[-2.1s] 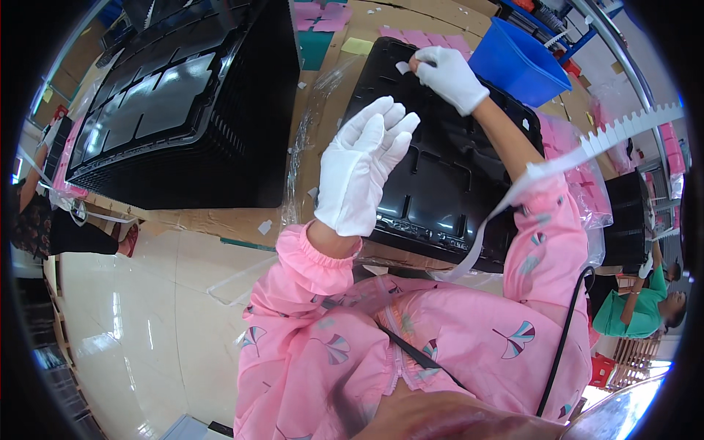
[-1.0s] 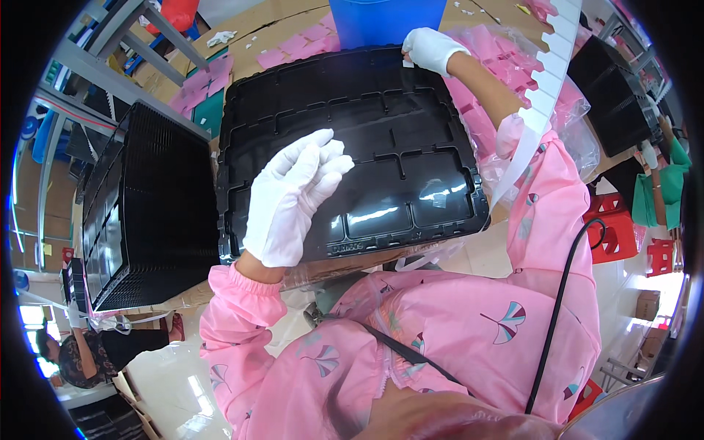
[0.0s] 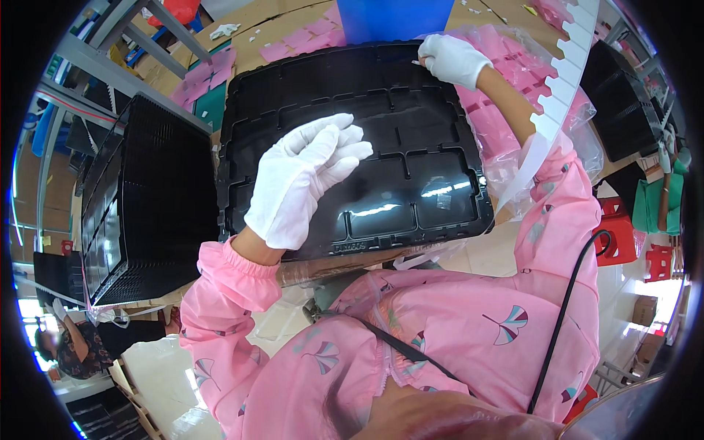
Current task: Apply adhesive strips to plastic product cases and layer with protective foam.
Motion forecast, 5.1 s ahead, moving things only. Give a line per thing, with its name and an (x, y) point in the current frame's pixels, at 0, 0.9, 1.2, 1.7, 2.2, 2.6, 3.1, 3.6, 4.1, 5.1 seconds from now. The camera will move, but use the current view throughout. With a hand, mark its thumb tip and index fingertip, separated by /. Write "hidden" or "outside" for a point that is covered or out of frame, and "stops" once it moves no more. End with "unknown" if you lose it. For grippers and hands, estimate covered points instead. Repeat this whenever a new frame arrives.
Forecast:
pink slotted foam sheet: (515, 88) (515, 88) (491, 98) (505, 100) (499, 19) (418, 42) (334, 120) (334, 129) (339, 156) (328, 162)
left hand: (328, 128)/(343, 121) outside outside outside outside/(426, 4) (362, 30)/(346, 17) (253, 120)/(241, 104) (240, 139)/(228, 122) (245, 160)/(231, 138) (232, 167)/(216, 142)
right hand: (422, 58)/(421, 59) (491, 72)/(487, 70) (480, 84)/(480, 82) (476, 79)/(474, 76) outside outside (429, 124)/(416, 81) (449, 119)/(438, 105) (460, 159)/(453, 152) (456, 167)/(445, 162)

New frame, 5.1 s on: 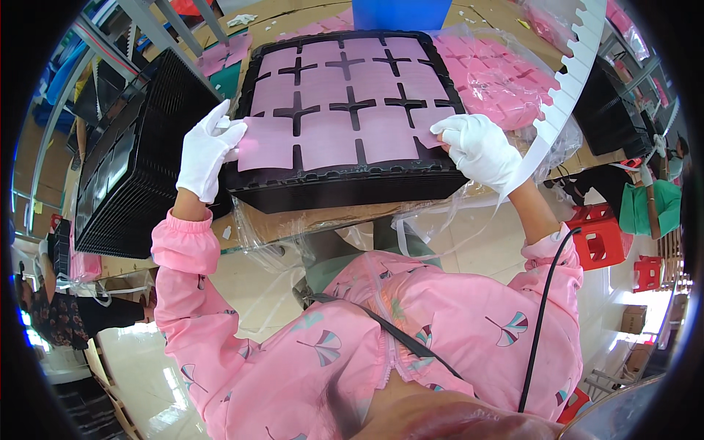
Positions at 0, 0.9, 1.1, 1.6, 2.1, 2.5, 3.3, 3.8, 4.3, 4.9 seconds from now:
pink slotted foam sheet: (349, 99) (347, 102) (349, 104) (353, 112) (360, 109) (362, 112) (359, 113) stops
left hand: (242, 127)/(229, 106) (247, 74)/(232, 61) (266, 64)/(256, 48) (267, 61)/(273, 45) (268, 55)/(275, 40) (270, 51)/(272, 31) (272, 59)/(280, 52) (278, 53)/(282, 52) (276, 60)/(273, 57) (277, 55)/(273, 55)
right hand: (453, 144)/(443, 138) (425, 54)/(419, 46) (410, 42)/(405, 35) (407, 44)/(404, 44) stops

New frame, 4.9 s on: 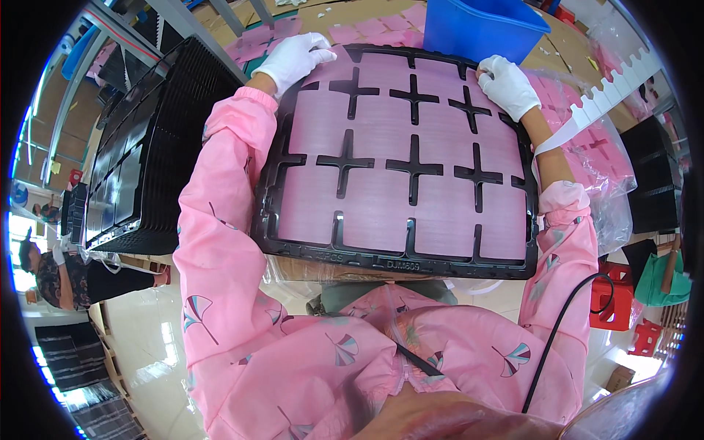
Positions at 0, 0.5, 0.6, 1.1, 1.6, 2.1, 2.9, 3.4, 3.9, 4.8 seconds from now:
left hand: (330, 57)/(325, 55) (330, 53)/(328, 51) (330, 50)/(329, 47) (331, 49)/(329, 42) (334, 55)/(338, 37) (336, 50)/(336, 31) (326, 56)/(329, 33) (329, 53)/(328, 29) (314, 39)/(307, 17) (356, 92)/(338, 57)
right hand: (482, 74)/(481, 72) (483, 74)/(482, 73) (483, 74)/(482, 73) (483, 74)/(481, 73) (480, 68)/(481, 60) (502, 92)/(500, 77) (441, 67)/(432, 58) (334, 77)/(335, 65) outside (471, 94)/(476, 84)

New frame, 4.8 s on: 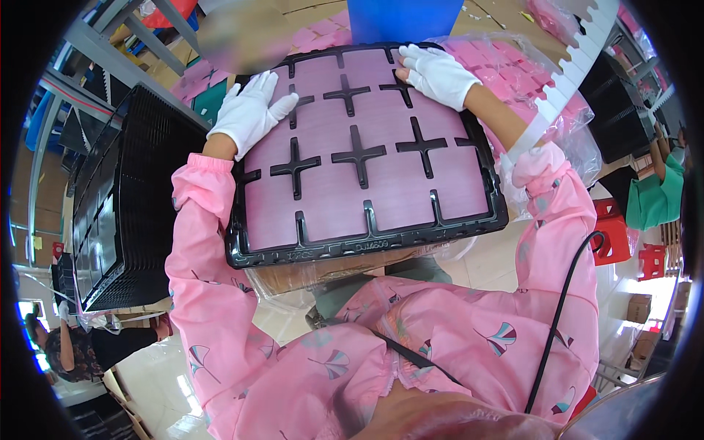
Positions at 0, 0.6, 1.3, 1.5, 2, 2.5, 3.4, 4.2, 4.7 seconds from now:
left hand: (294, 101)/(272, 73) (299, 103)/(273, 75) (290, 132)/(272, 98) (303, 241)/(281, 178) (302, 250)/(275, 184) (311, 269)/(276, 202) (294, 111)/(266, 100) (291, 108)/(262, 84) (284, 92)/(268, 74)
right hand: (403, 74)/(407, 64) (391, 88)/(403, 71) (428, 123)/(433, 97) (446, 204)/(446, 162) (442, 215)/(438, 172) (458, 238)/(453, 196) (422, 93)/(425, 80) (415, 83)/(429, 76) (404, 71)/(409, 55)

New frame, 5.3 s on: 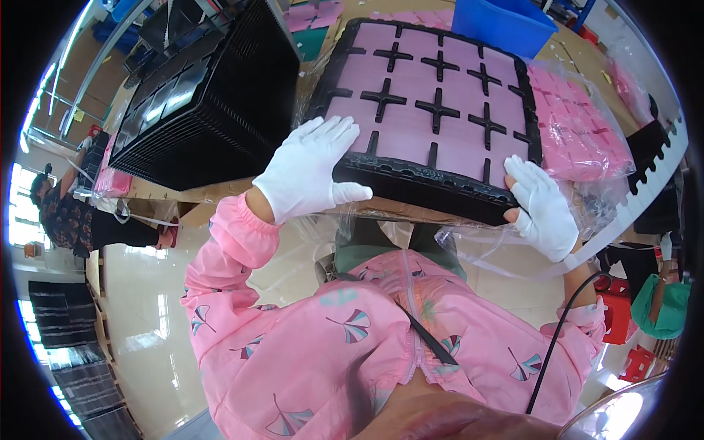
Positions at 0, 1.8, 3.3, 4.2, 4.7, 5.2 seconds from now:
black plastic tray: (433, 101) (131, 67) (176, 78) (186, 73) stops
long white strip of adhesive tabs: (638, 203) (638, 203) (638, 203) (587, 220) (536, 216) (516, 202)
left hand: (366, 194)/(351, 126) (84, 114)/(104, 111) (221, 80)/(217, 72) (576, 148)/(579, 107) (568, 108)/(561, 111) (521, 147)/(518, 140)
right hand: (508, 216)/(513, 180) (530, 154)/(536, 122) (541, 156)/(530, 143) (542, 192)/(541, 184) (504, 182)/(497, 175) (500, 178)/(497, 169)

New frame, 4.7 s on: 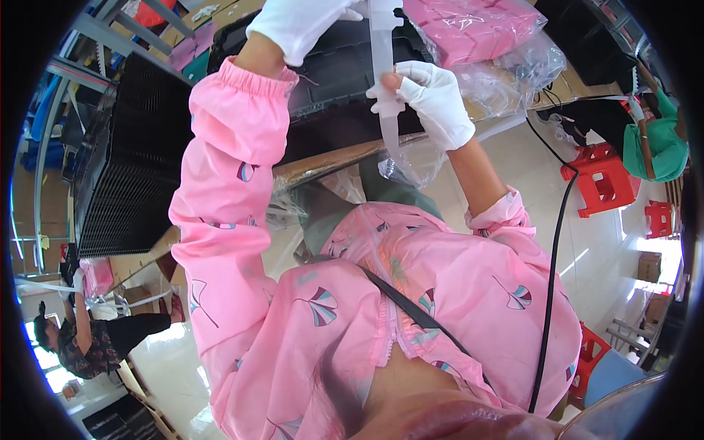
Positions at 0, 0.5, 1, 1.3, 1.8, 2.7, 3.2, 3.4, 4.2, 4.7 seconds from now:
long white strip of adhesive tabs: (384, 66) (357, 68) (352, 76) (355, 71) (335, 65) (333, 59) (331, 64) (334, 61) (355, 14) (349, 36)
small white adhesive tab: hidden hidden hidden (379, 93) (403, 45) (407, 81) (389, 72) (389, 72) hidden hidden
left hand: outside (377, 37)/(378, 35) (375, 40)/(378, 45) (380, 45)/(380, 50) (355, 41)/(354, 47) (356, 46)/(365, 51) (365, 43)/(365, 47) (367, 39)/(369, 43) (360, 3)/outside (365, 40)/(364, 43)
right hand: (385, 77)/(378, 78) (381, 77)/(377, 73) (380, 99)/(378, 76) (385, 93)/(381, 77) (421, 46)/(413, 37) (412, 70)/(408, 70) (399, 67)/(389, 43) (382, 79)/(375, 51) (365, 54)/(363, 42) (383, 73)/(388, 50)

